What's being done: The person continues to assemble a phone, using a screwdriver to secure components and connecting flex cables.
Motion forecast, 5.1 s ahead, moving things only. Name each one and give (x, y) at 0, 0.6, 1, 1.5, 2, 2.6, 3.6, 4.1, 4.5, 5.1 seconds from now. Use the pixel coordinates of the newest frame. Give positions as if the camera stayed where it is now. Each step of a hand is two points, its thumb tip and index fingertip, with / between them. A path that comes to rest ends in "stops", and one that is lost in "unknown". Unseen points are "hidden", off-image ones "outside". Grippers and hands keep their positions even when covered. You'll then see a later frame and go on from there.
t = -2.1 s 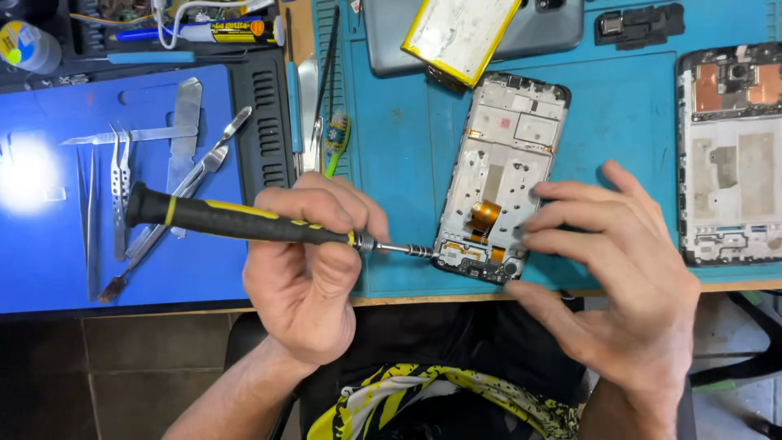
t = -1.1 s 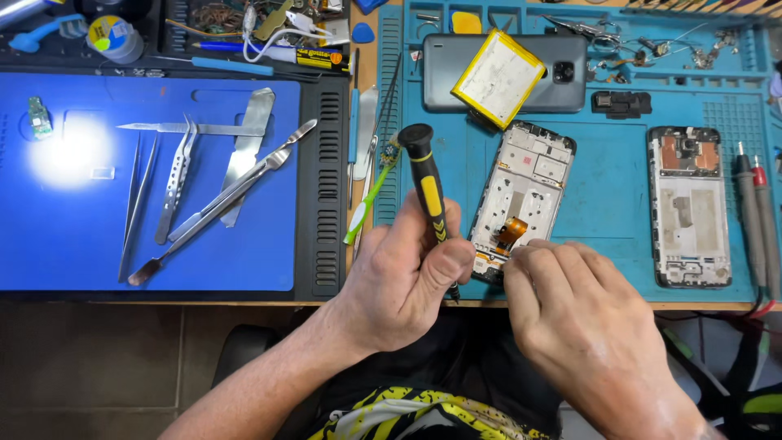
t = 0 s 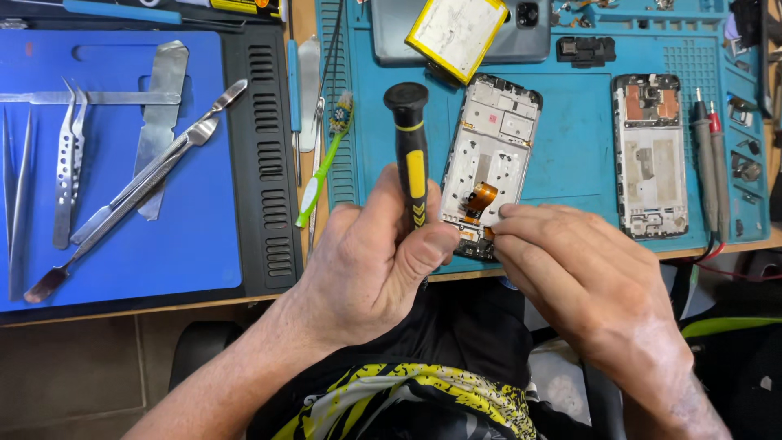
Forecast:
black and yellow screwdriver: (413, 169) (472, 183) (472, 179) (460, 173) (406, 175) (489, 230) (481, 216) (479, 214) (480, 213) (488, 215)
left hand: (443, 231)/(436, 206) (469, 255)/(438, 204) (466, 251)/(443, 192) (461, 249)/(434, 210) (439, 234)/(436, 215) (468, 246)/(468, 235) (461, 235)/(460, 224) (463, 232)/(460, 224) (465, 230)/(459, 224) (455, 239)/(454, 225)
right hand: (498, 257)/(500, 241) (486, 253)/(484, 243) (483, 244)/(492, 250) (495, 262)/(493, 232) (538, 239)/(526, 235) (510, 278)/(512, 247) (497, 273)/(502, 241) (501, 270)/(502, 240) (501, 274)/(501, 242) (491, 286)/(497, 252)

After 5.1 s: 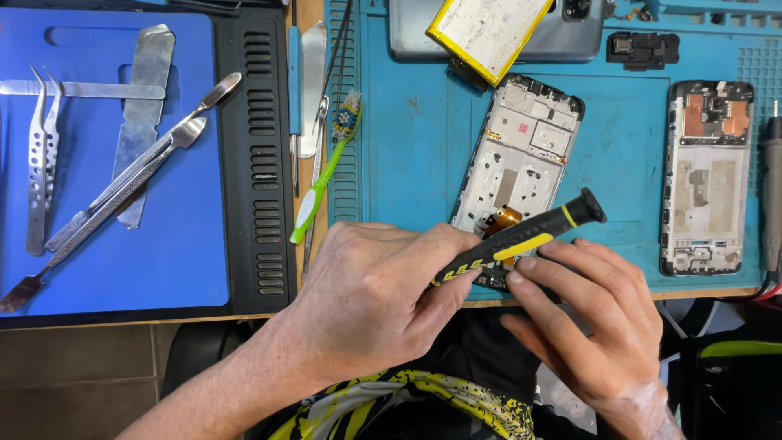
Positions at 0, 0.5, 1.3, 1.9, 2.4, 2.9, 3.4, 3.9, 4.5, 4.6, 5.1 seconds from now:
black and yellow screwdriver: (507, 244) (508, 243) (512, 248) (526, 322) (529, 334) (544, 362) (511, 334) (518, 320) (528, 338) (525, 337) (525, 344)
left hand: (466, 268)/(467, 253) (464, 262)/(463, 258) (461, 267)/(470, 255) (469, 305)/(496, 292) (523, 324)/(516, 282) (530, 318)/(517, 277) (517, 290)/(520, 284) (535, 292)/(517, 285) (548, 299)/(516, 281) (544, 299)/(515, 281) (537, 301)/(509, 280)
right hand: (504, 315)/(513, 278) (508, 301)/(511, 272) (516, 322)/(512, 284) (516, 320)/(511, 283) (513, 303)/(534, 301) (564, 389)/(528, 283) (532, 359)/(511, 293) (562, 373)/(518, 286) (588, 352)/(530, 282) (587, 349)/(531, 281) (584, 356)/(531, 283)

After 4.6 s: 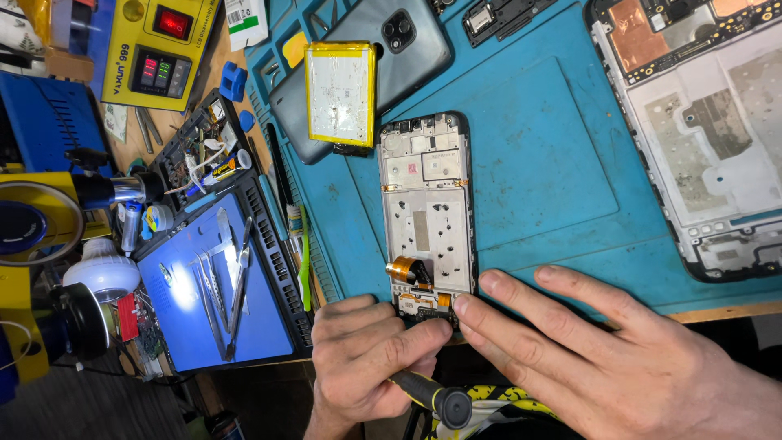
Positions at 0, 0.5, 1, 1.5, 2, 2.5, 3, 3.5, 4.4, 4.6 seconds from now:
black and yellow screwdriver: (423, 391) (432, 397) (432, 382) (455, 371) (432, 363) (446, 367) (364, 359) (458, 333) (403, 289) (355, 247)
small black circuit board: (430, 314) (430, 314) (430, 314) (430, 314) (430, 314) (430, 314) (430, 314) (433, 316) (440, 319) (425, 298)
left hand: (435, 351)/(448, 324) (435, 352)/(445, 323) (438, 339)/(445, 323) (441, 371)/(447, 311) (438, 344)/(444, 315) (428, 350)/(447, 311) (397, 345)/(399, 330) (439, 336)/(419, 312) (413, 329)/(419, 320) (404, 301)/(392, 292)
right hand: (521, 402)/(463, 322) (517, 410)/(462, 325) (507, 401)/(463, 324) (504, 386)/(495, 335) (509, 361)/(478, 323) (513, 366)/(489, 326) (518, 352)/(486, 313) (461, 348)/(454, 274) (483, 353)/(481, 260) (511, 343)/(541, 239)

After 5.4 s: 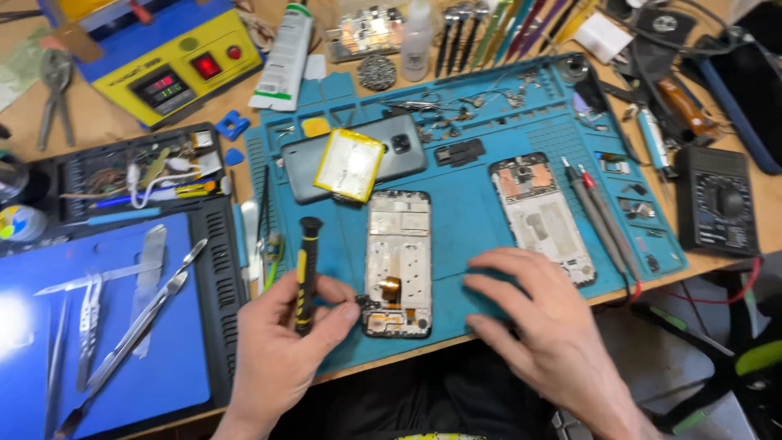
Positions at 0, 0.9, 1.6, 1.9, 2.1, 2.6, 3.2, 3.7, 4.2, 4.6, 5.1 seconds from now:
black and yellow screwdriver: (305, 279) (315, 295) (359, 293) (467, 261) (481, 247) (480, 264) (502, 287) (497, 297) (492, 294) (490, 286) (494, 286)
small black circuit board: (365, 303) (375, 316) (408, 323) (488, 304) (496, 297) (494, 303) (493, 300) (487, 302) (482, 305) (488, 302) (490, 301)
phone frame with copper-shielded motherboard: (540, 218) (532, 220) (506, 236) (515, 230) stops
left hand: (353, 306)/(338, 305) (360, 320)/(345, 318) (397, 324)/(378, 316) (476, 298)/(454, 293) (488, 288)/(470, 279) (482, 297)/(468, 287) (485, 295)/(481, 291) (464, 305)/(475, 291) (462, 303)/(463, 290) (469, 292)/(461, 288) (473, 287)/(464, 286)
right hand: (468, 317)/(466, 281) (536, 285)/(548, 247) (510, 346)/(511, 299) (514, 352)/(525, 309) (503, 357)/(518, 317) (496, 354)/(506, 316) (489, 360)/(490, 322) (496, 356)/(497, 324) (488, 349)/(488, 319) (498, 345)/(494, 319) (519, 340)/(507, 312)

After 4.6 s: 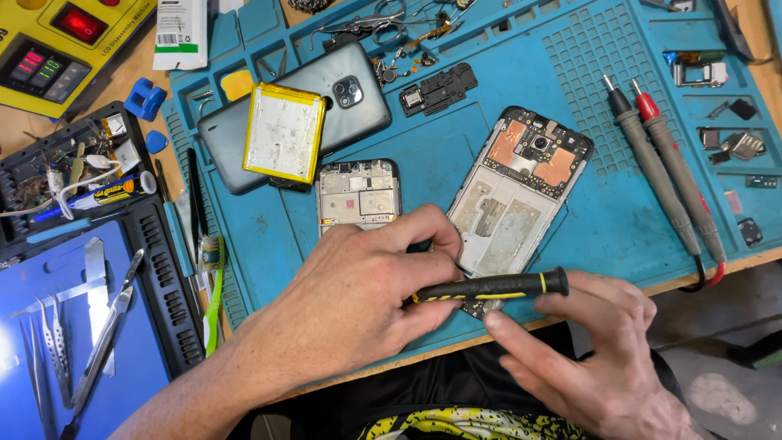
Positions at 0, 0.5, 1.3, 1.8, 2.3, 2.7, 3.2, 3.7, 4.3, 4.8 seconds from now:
black and yellow screwdriver: (479, 288) (483, 291) (473, 302) (484, 395) (517, 368) (531, 370) (532, 368) (535, 364) stops
small black circuit board: (478, 309) (477, 308) (469, 306) (465, 304) (462, 297) (463, 298) (465, 299) stops
left hand: (450, 299)/(439, 293) (454, 293)/(443, 292) (440, 303)/(424, 299) (429, 358)/(457, 304) (480, 346)/(486, 302) (491, 352)/(488, 306) (492, 344)/(489, 305) (501, 345)/(495, 308) (507, 350)/(498, 307) (496, 337)/(498, 310)
right hand: (504, 346)/(496, 319) (529, 344)/(512, 310) (529, 325)/(487, 306) (506, 358)/(494, 322) (548, 363)/(528, 324) (530, 347)/(517, 304) (579, 328)/(532, 267) (587, 272)/(567, 224) (567, 221)/(594, 203) (549, 244)/(592, 203)

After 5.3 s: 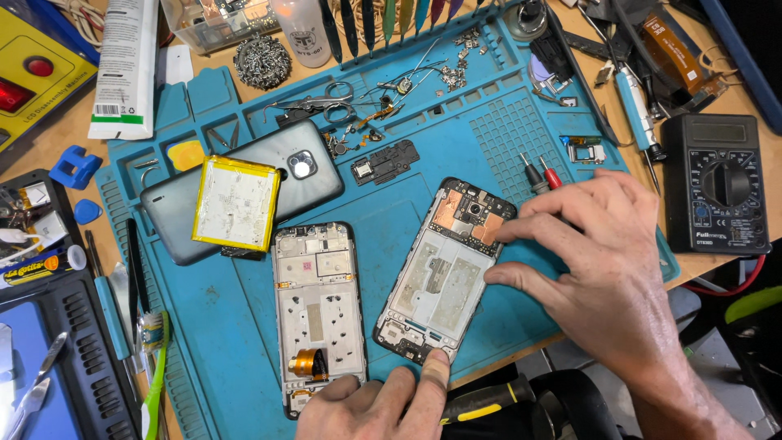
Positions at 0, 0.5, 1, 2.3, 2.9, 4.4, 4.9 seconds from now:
black and yellow screwdriver: (474, 406) (477, 409) (477, 402) (479, 401) (479, 408) (508, 388) (514, 385)
left hand: (448, 392)/(440, 356) (471, 419)/(442, 357) (467, 418)/(435, 356) (439, 379)/(431, 357) (457, 388)/(432, 361) (461, 361)/(460, 334) (466, 345)/(462, 347)
right hand: (479, 273)/(493, 233) (482, 246)/(489, 234) (499, 267)/(500, 244) (487, 383)/(471, 353) (456, 358)/(466, 349) outside/(474, 303) (517, 323)/(494, 300)

